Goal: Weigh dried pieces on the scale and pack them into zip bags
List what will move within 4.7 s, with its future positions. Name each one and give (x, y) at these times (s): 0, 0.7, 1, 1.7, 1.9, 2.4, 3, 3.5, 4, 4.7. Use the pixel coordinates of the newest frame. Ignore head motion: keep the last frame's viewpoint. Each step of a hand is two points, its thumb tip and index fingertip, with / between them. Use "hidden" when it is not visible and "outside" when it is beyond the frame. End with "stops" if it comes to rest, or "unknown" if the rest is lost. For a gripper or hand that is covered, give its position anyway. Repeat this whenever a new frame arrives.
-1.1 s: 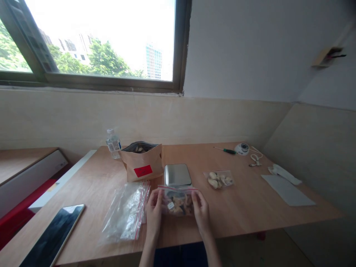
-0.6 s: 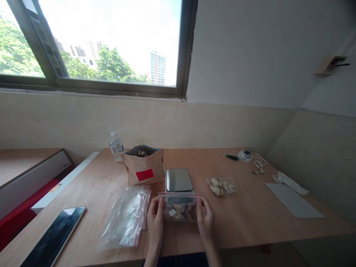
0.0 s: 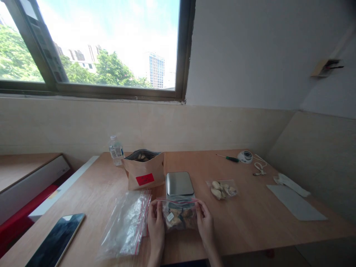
clear zip bag of dried pieces with white label: (180, 214) (181, 213) (181, 214) (182, 215) (182, 214) (182, 216) (182, 217) (184, 217) stops
left hand: (162, 202)/(162, 203) (164, 200)/(165, 201) (164, 200)/(165, 201) (165, 202)/(166, 202) (164, 202)/(166, 203) (164, 202)/(166, 203) (169, 205)/(170, 205) (170, 206)/(171, 205) (171, 207)/(172, 206) (174, 208)/(174, 207)

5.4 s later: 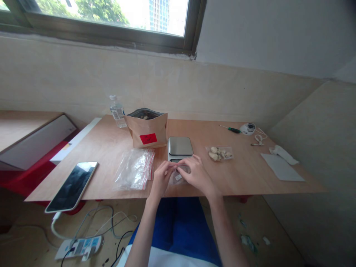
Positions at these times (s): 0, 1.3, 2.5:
clear zip bag of dried pieces with white label: (177, 177) (176, 175) (172, 171)
left hand: (175, 167)/(178, 167) (168, 165)/(173, 165) (163, 162)/(164, 162)

